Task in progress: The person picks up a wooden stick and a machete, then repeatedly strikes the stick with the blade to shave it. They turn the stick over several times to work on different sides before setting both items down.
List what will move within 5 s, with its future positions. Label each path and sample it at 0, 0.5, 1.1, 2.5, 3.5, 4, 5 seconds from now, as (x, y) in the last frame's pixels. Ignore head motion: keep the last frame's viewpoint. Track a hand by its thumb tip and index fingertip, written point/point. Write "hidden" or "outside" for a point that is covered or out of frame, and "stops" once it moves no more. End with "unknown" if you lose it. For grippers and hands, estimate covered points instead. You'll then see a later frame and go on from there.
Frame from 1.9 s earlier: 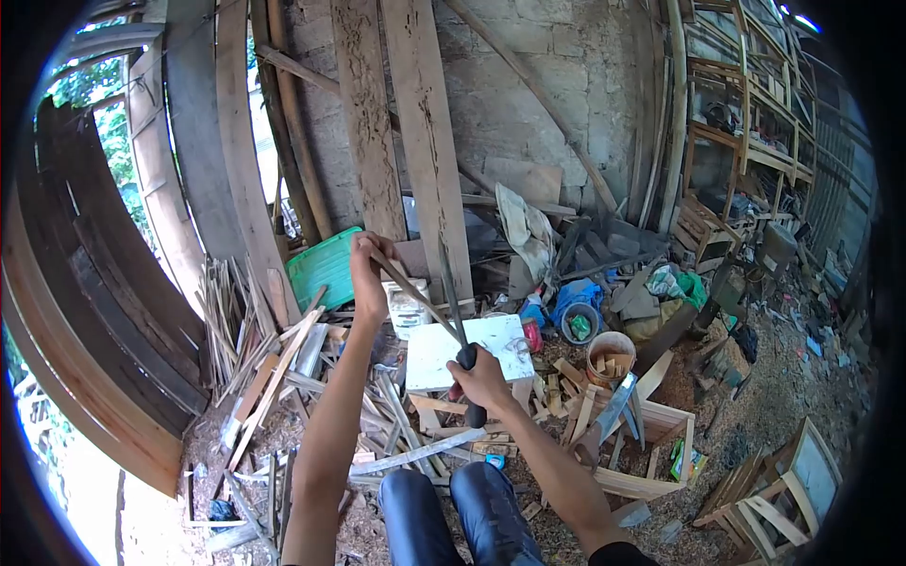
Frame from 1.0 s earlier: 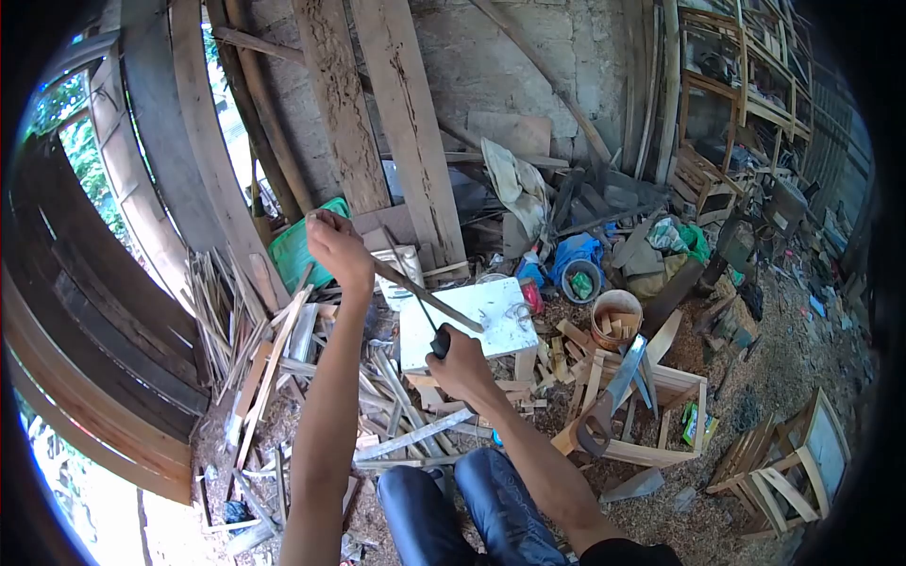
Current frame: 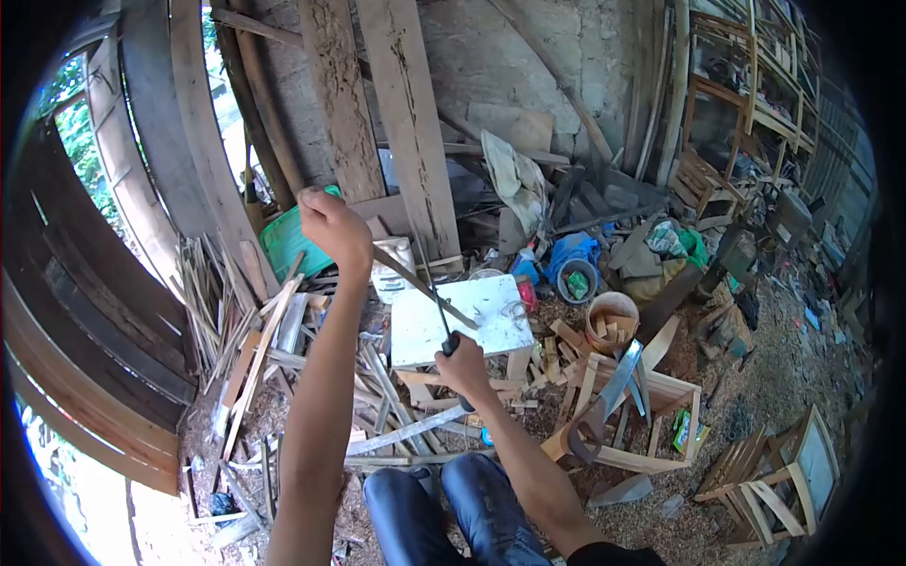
flat wooden stick: (396, 267) (402, 269) (424, 259) (403, 264) (411, 258) (414, 252) (417, 249)
black-handled machete: (443, 320) (445, 319) (463, 319) (461, 332) (468, 365) (478, 344) (468, 333)
left hand: (311, 190)/(330, 196) (319, 193)/(339, 203) (351, 177)/(368, 187) (320, 183)/(338, 197) (329, 174)/(345, 194) (342, 164)/(357, 182) (349, 153)/(366, 173)
right hand: (438, 348)/(448, 344) (438, 351)/(448, 342) (455, 358)/(461, 356) (456, 357)/(463, 356) (469, 369)/(477, 366) (468, 365)/(476, 366) (464, 361)/(473, 364)

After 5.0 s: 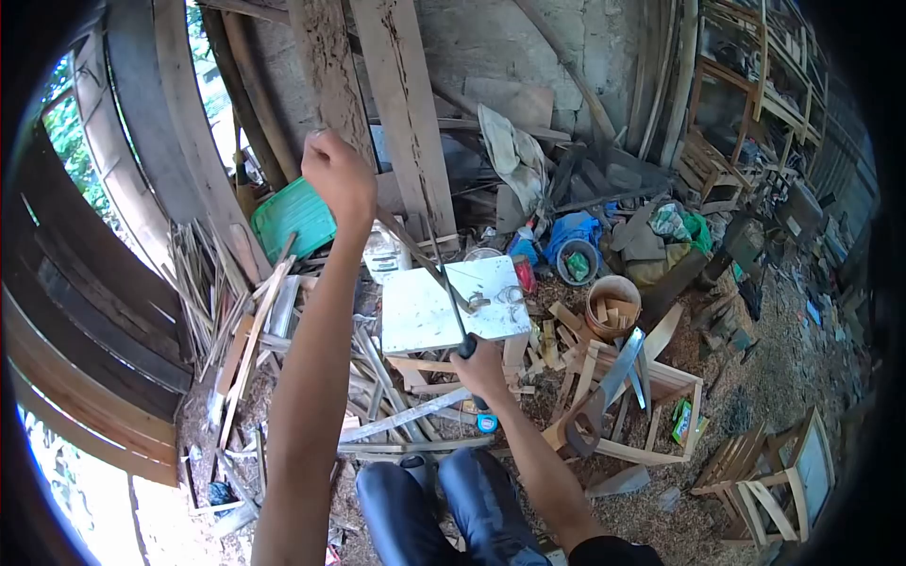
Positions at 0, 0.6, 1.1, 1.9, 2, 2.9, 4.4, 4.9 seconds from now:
black-handled machete: (460, 321) (484, 334) (488, 348) (443, 284) (463, 251) (464, 237) (474, 324) (479, 334)
left hand: (321, 129)/(341, 151) (339, 114)/(357, 135) (333, 124)/(352, 135) (336, 125)/(365, 162) (344, 127)/(367, 166) (364, 116)/(386, 159) (357, 101)/(373, 140) (335, 108)/(353, 143)
right hand: (456, 351)/(465, 354) (478, 355)/(488, 361) (486, 384)/(490, 391) (431, 327)/(438, 329) (441, 307)/(448, 309) (439, 296)/(449, 296) (463, 352)/(467, 356) (473, 362)/(478, 369)

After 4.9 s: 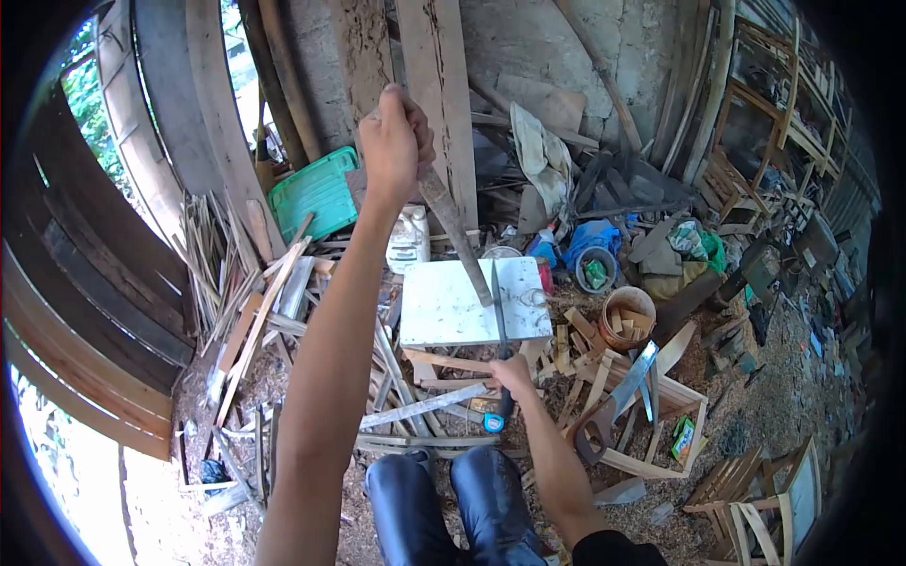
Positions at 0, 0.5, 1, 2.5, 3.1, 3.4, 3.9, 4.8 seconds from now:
flat wooden stick: (444, 212) (427, 213) (431, 239) (438, 246) (457, 249) (445, 240) (447, 230) (458, 220)
black-handled machete: (501, 334) (504, 344) (495, 317) (489, 279) (512, 247) (485, 301) (493, 323) (489, 297)
left hand: (393, 86)/(409, 124) (359, 96)/(386, 128) (403, 99)/(409, 126) (430, 91)/(436, 132) (467, 95)/(467, 129) (437, 91)/(441, 128) (436, 81)/(432, 123) (457, 70)/(452, 107)
right hand: (492, 362)/(497, 368) (496, 375)/(501, 381) (481, 360)/(489, 369) (475, 325)/(483, 331) (473, 308)/(481, 317) (480, 340)/(489, 348) (491, 355)/(496, 361) (478, 330)/(483, 338)

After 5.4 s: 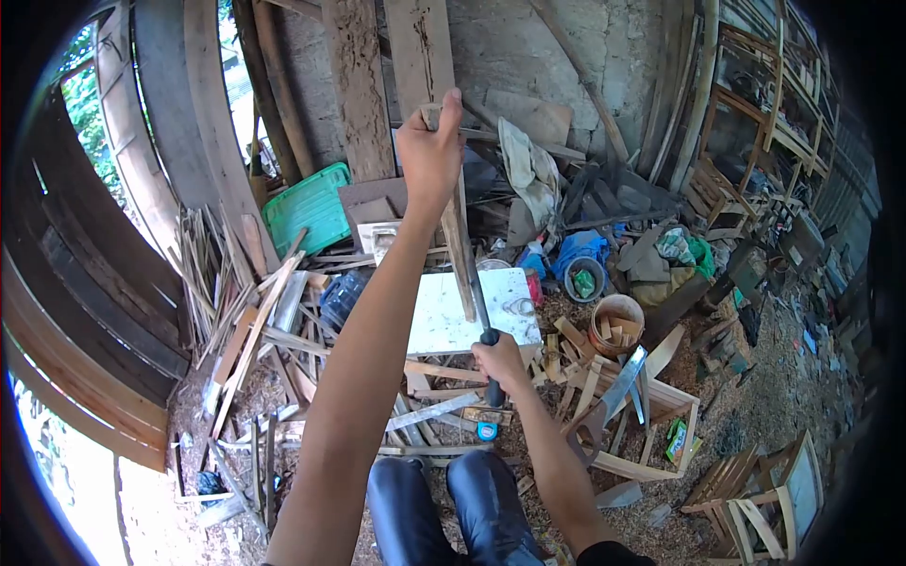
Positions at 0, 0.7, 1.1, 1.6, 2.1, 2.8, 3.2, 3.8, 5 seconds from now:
flat wooden stick: (453, 229) (433, 227) (425, 228) (415, 228) (412, 220) (434, 271) (479, 272) (418, 329) (392, 286)
black-handled machete: (483, 314) (479, 330) (477, 324) (481, 313) (490, 352) (491, 243) (534, 262) (518, 310) (470, 299)
left hand: (457, 89)/(450, 125) (419, 92)/(418, 125) (407, 94)/(416, 127) (389, 99)/(399, 132) (386, 128)/(392, 124) (446, 181)/(438, 166) (406, 362)/(395, 335) (361, 344)/(352, 328) (365, 158)/(386, 201)
right hand: (476, 348)/(483, 355) (473, 359)/(478, 362) (468, 349)/(474, 355) (471, 346)/(476, 350) (487, 386)/(493, 393) (438, 303)/(453, 295) (473, 282)/(494, 280) (494, 327)/(515, 305) (456, 340)/(477, 342)

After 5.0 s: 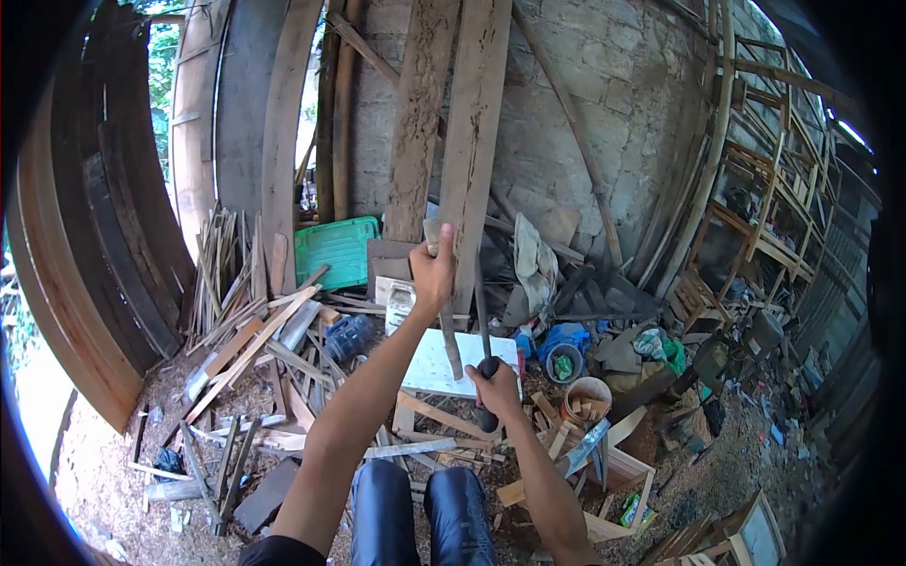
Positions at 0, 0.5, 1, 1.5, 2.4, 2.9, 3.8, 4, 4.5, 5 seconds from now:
flat wooden stick: (444, 311) (447, 297) (469, 301) (467, 304) (448, 295) (451, 293) (462, 302) (457, 298) (454, 300) (446, 294)
black-handled machete: (484, 340) (469, 382) (474, 362) (472, 364) (464, 388) (468, 395) (466, 358) (465, 389) (462, 368) (455, 366)
left hand: (452, 225)/(453, 256) (455, 218)/(456, 246) (497, 222)/(487, 251) (496, 222)/(486, 250) (462, 214)/(460, 245) (462, 211)/(458, 241) (469, 228)/(473, 246) (460, 222)/(465, 239) (464, 224)/(471, 237) (449, 216)/(455, 232)
right hand: (469, 367)/(482, 372) (461, 407)/(464, 411) (464, 388)/(467, 389) (461, 394)/(465, 393) (455, 411)/(458, 414) (460, 422)/(462, 426) (453, 384)/(458, 388) (458, 413)/(462, 413) (455, 394)/(459, 396) (448, 392)/(450, 398)

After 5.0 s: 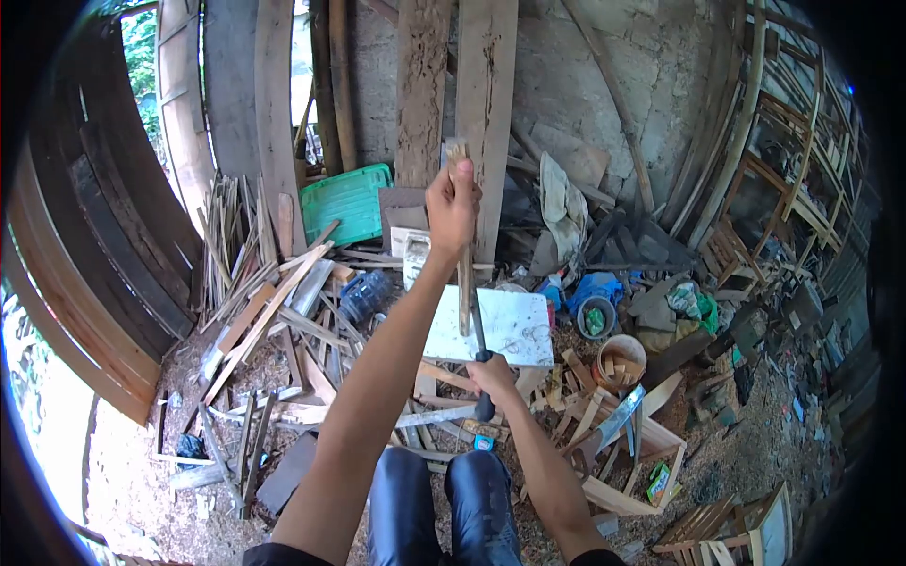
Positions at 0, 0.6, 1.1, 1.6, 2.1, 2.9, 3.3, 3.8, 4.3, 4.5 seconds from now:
flat wooden stick: (464, 256) (459, 249) (452, 238) (455, 244) (454, 243) (434, 240) (430, 241) (439, 242) (431, 242) (429, 245)
black-handled machete: (478, 334) (480, 342) (473, 351) (472, 346) (472, 350) (452, 292) (458, 314) (464, 344) (468, 357) (473, 361)
left hand: (462, 155)/(472, 175) (452, 152)/(459, 179) (441, 146)/(448, 169) (442, 152)/(449, 174) (440, 140)/(445, 163) (423, 151)/(423, 183) (421, 153)/(418, 185) (438, 150)/(435, 184) (423, 149)/(424, 179) (407, 150)/(417, 162)
right hand: (471, 365)/(474, 372) (474, 370)/(480, 375) (466, 380)/(470, 386) (464, 376)/(469, 382) (463, 374)/(469, 381) (443, 328)/(452, 340) (456, 348)/(460, 357) (454, 364)/(461, 370) (463, 387)/(468, 391) (470, 394)/(476, 398)

